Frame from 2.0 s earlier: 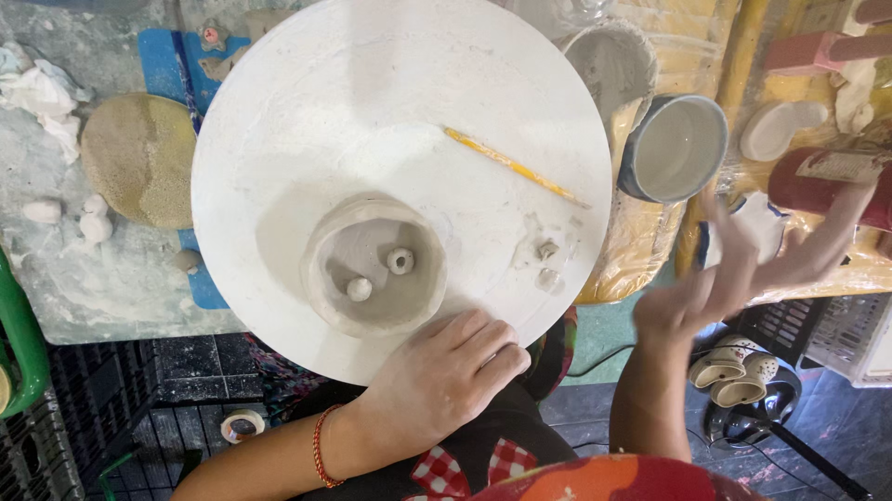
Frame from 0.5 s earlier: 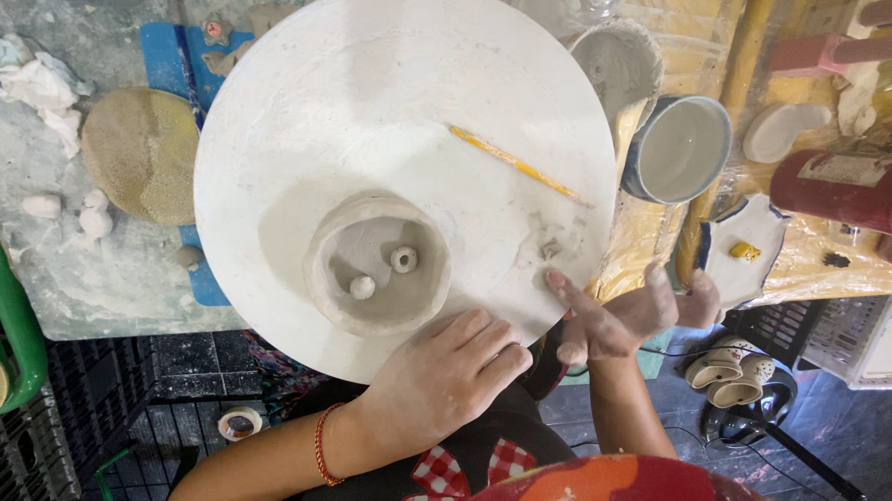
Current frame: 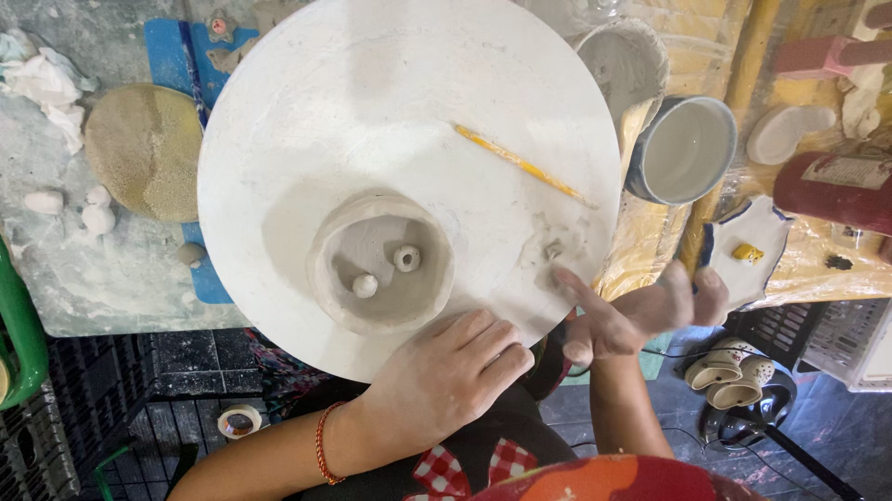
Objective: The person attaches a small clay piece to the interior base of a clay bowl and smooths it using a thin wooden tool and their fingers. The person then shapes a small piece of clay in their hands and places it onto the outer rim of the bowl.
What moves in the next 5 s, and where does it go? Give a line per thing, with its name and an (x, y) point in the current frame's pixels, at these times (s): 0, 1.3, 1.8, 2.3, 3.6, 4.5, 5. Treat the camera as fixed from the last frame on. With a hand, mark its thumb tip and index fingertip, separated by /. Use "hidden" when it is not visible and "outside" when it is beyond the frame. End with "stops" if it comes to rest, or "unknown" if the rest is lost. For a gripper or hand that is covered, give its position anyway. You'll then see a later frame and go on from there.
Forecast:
thin yellow wooden tool: (523, 164) (523, 164) (626, 264) (593, 292) (575, 296) stops
right hand: (569, 355)/(562, 276) (569, 219)/(581, 186) (650, 300)/(657, 283) (607, 303)/(616, 298) (587, 298)/(599, 304) (586, 306)/(596, 319) (584, 304)/(593, 313)

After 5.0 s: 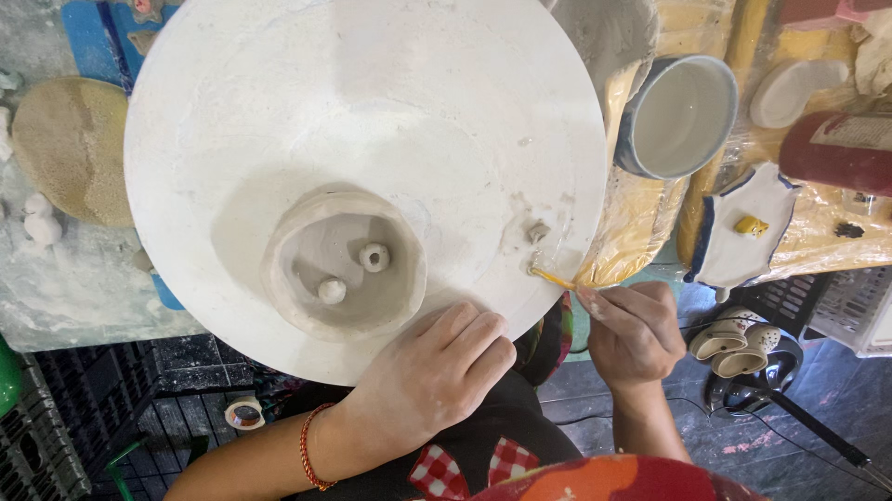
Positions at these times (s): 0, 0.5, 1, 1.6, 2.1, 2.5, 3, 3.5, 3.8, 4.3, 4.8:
thin yellow wooden tool: (569, 285) (570, 286) (583, 281) (582, 269) (573, 268) (568, 272) (577, 281) (567, 284) (566, 282) (567, 279) (571, 289)
right hand: (581, 288)/(590, 297) (586, 287)/(593, 299) (602, 283)/(620, 295) (598, 274)/(609, 277) (588, 273)/(604, 272) (581, 277)/(601, 275) (583, 280)/(609, 293) (572, 286)/(593, 295) (568, 285)/(596, 294) (576, 279)/(597, 286) (583, 286)/(606, 297)

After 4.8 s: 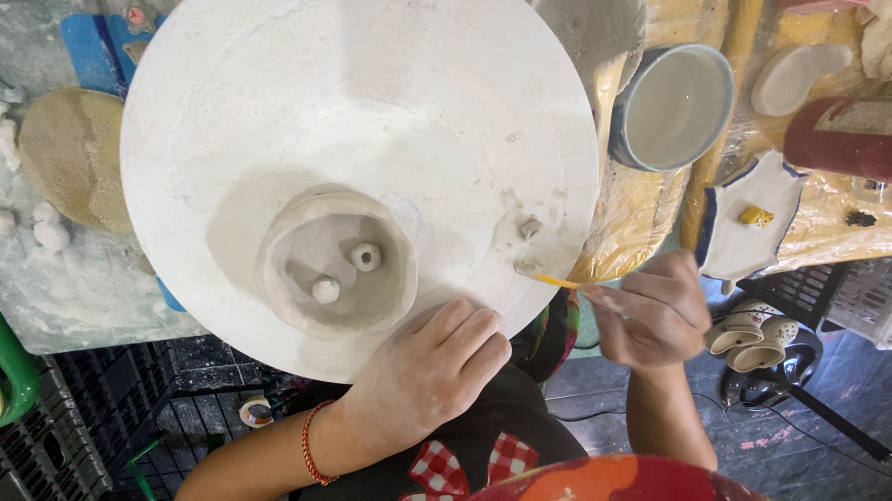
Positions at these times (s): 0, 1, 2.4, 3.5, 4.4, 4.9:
right hand: (584, 282)/(607, 292) (605, 281)/(615, 278) (616, 289)/(616, 281) (571, 293)/(590, 314) (575, 307)/(591, 310) (603, 306)/(616, 310)

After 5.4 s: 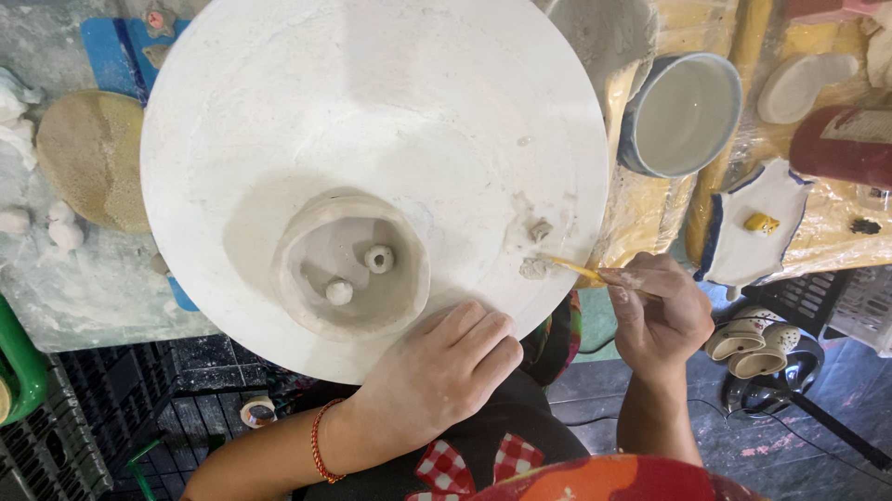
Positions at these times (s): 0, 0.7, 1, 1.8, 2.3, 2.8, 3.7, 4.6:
thin yellow wooden tool: (583, 271) (573, 277) (573, 280) (578, 289) (599, 298) (477, 320) (420, 304) (414, 291)
left hand: (490, 375)/(504, 352) (492, 370)/(502, 349) (490, 372)/(502, 350) (494, 372)/(503, 348) (504, 400)/(501, 381) (313, 337)/(274, 307) (300, 312)/(273, 272) (300, 289)/(250, 244)
right hand: (616, 279)/(627, 276) (586, 280)/(606, 287) (589, 283)/(610, 293) (597, 299)/(621, 310) (620, 306)/(626, 315) (505, 323)/(527, 314) (460, 321)/(462, 297) (449, 299)/(456, 293)

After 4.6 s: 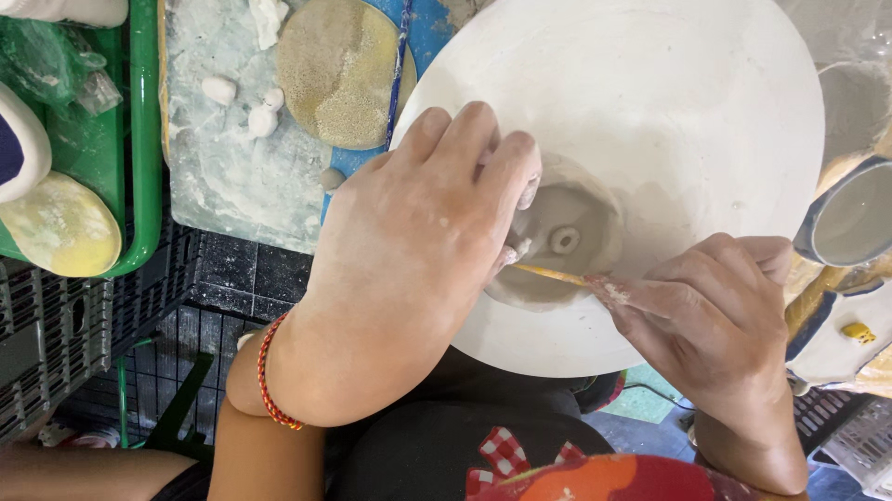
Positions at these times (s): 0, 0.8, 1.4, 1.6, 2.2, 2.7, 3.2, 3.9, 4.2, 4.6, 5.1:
thin yellow wooden tool: (566, 277) (566, 267) (569, 270) (621, 288) (735, 361) (710, 350) (733, 376) (593, 274) (588, 259) (607, 255) (575, 271)
left hand: (510, 237)/(519, 179) (517, 226)/(516, 161) (517, 226)/(512, 164) (518, 233)/(511, 170) (515, 233)/(501, 176) (518, 234)/(505, 169) (512, 233)/(485, 169) (511, 235)/(501, 167) (511, 238)/(504, 159) (509, 236)/(506, 152) (509, 232)/(504, 159)
right hand: (593, 296)/(623, 292) (591, 291)/(631, 291) (595, 292)/(624, 289) (645, 319)/(677, 322) (767, 371)/(769, 364) (735, 361)/(737, 353) (773, 386)/(763, 362) (620, 299)/(651, 270) (627, 282)/(650, 249) (645, 270)/(678, 244) (610, 301)/(645, 278)

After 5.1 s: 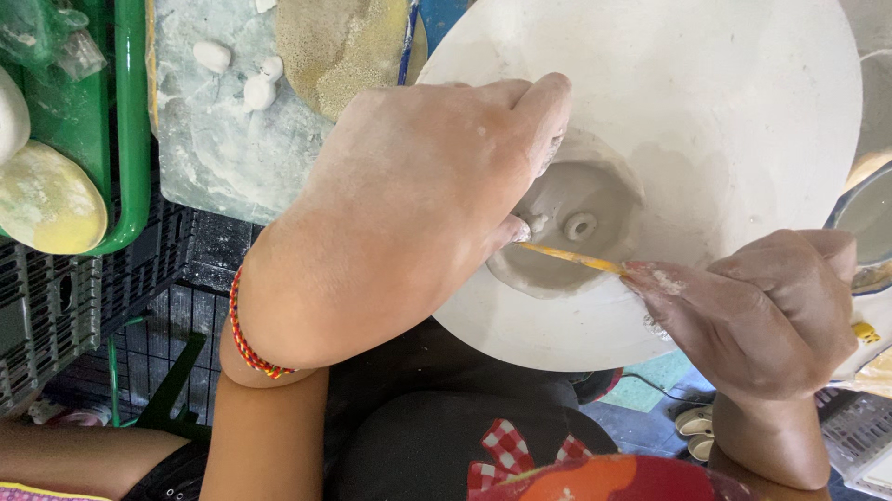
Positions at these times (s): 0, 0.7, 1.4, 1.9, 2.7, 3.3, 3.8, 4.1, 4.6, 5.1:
thin yellow wooden tool: (588, 260) (609, 270) (617, 272) (566, 295) (601, 264) (612, 230) (687, 251) (783, 322) (697, 357) (647, 344)
left hand: (529, 216)/(530, 137) (529, 216)/(534, 130) (527, 221)/(527, 132) (531, 225)/(532, 138) (529, 225)/(534, 138) (530, 230)/(532, 147) (539, 224)/(542, 138) (543, 255)/(559, 136) (532, 208)/(564, 92) (541, 198)/(587, 83)
right hand: (623, 292)/(662, 269) (655, 300)/(694, 283) (666, 292)/(707, 289) (597, 326)/(628, 334) (641, 287)/(687, 288) (658, 249)/(673, 222) (771, 267)/(759, 255) (833, 349)/(812, 327) (726, 374)/(748, 369) (670, 358)/(698, 362)

